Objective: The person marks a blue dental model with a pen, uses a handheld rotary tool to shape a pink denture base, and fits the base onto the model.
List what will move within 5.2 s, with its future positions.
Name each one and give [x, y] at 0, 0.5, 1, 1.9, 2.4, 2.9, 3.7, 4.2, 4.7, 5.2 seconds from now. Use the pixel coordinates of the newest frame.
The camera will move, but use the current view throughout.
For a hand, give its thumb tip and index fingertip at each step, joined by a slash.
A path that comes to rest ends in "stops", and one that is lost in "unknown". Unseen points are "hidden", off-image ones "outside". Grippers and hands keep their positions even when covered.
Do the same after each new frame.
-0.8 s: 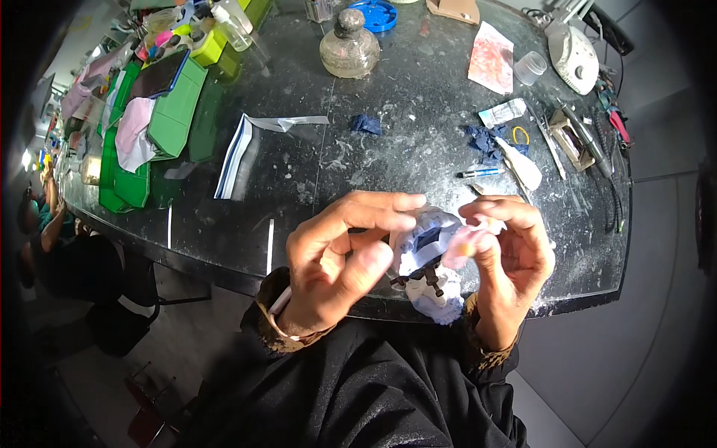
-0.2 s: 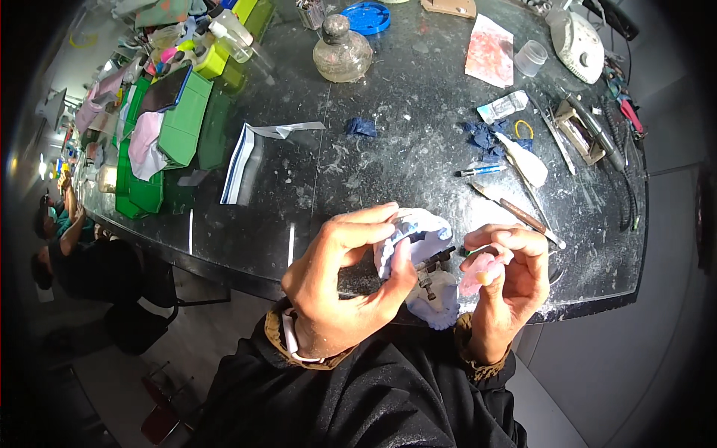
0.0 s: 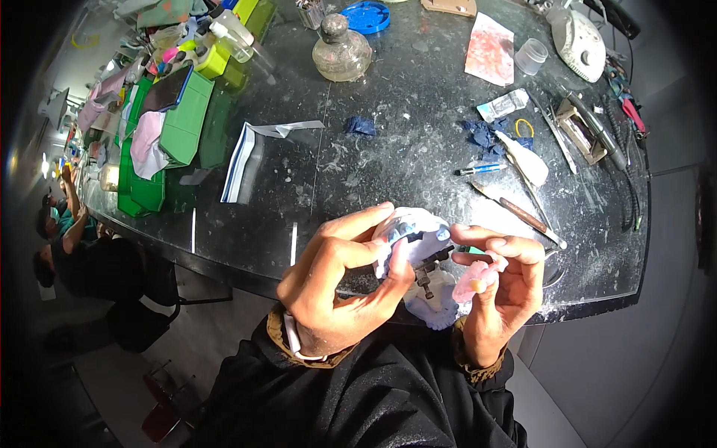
blue and white dental model on a hinged articulator: [420, 258] [422, 258] [421, 261] [426, 259] [425, 259] [421, 259] [413, 269] [417, 280] [426, 279] [418, 290]
pink denture base: [475, 280] [485, 290] [496, 282] [496, 276] [487, 325] [484, 301] [414, 267] [418, 284] [434, 282] [424, 303]
dark blue articulating paper strip: [411, 239] [425, 243] [424, 258] [448, 243] [429, 250] [434, 245] hidden hidden hidden hidden
left hand: [404, 247]/[376, 245] [414, 252]/[419, 235] [415, 269]/[420, 255] [435, 246]/[441, 229] [437, 243]/[438, 224] [427, 249]/[435, 228] [388, 285]/[440, 220] [410, 310]/[437, 244] [405, 308]/[425, 243] [422, 323]/[420, 255]
right hand: [476, 273]/[492, 243] [492, 283]/[491, 254] [497, 283]/[497, 249] [497, 277]/[499, 248] [483, 313]/[502, 284] [481, 299]/[498, 265] [422, 262]/[439, 241] [425, 283]/[442, 254] [436, 325]/[460, 228] [423, 318]/[433, 252]

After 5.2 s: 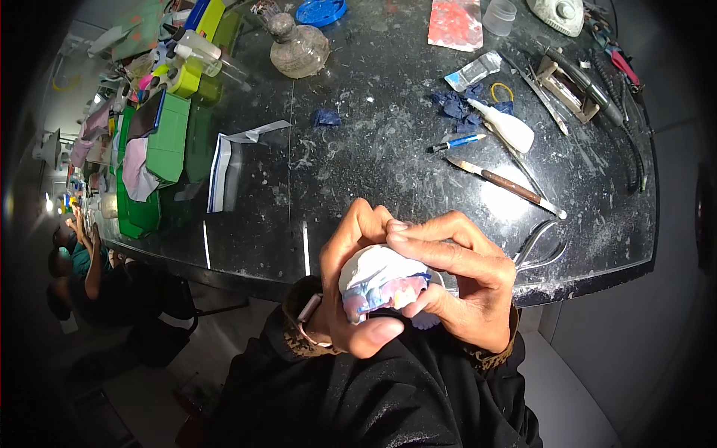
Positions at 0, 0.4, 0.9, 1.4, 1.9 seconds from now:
blue and white dental model on a hinged articulator: [384, 281] [383, 279] [396, 281] [397, 291] [401, 291]
pink denture base: [392, 295] [391, 291] [409, 296] [411, 308] [416, 307]
left hand: [388, 317]/[388, 243] [404, 307]/[391, 247] [378, 328]/[394, 247] [381, 337]/[404, 254] [387, 341]/[413, 248]
right hand: [394, 310]/[395, 240] [393, 307]/[397, 244] [407, 316]/[414, 247] [410, 336]/[410, 251] [413, 337]/[412, 255]

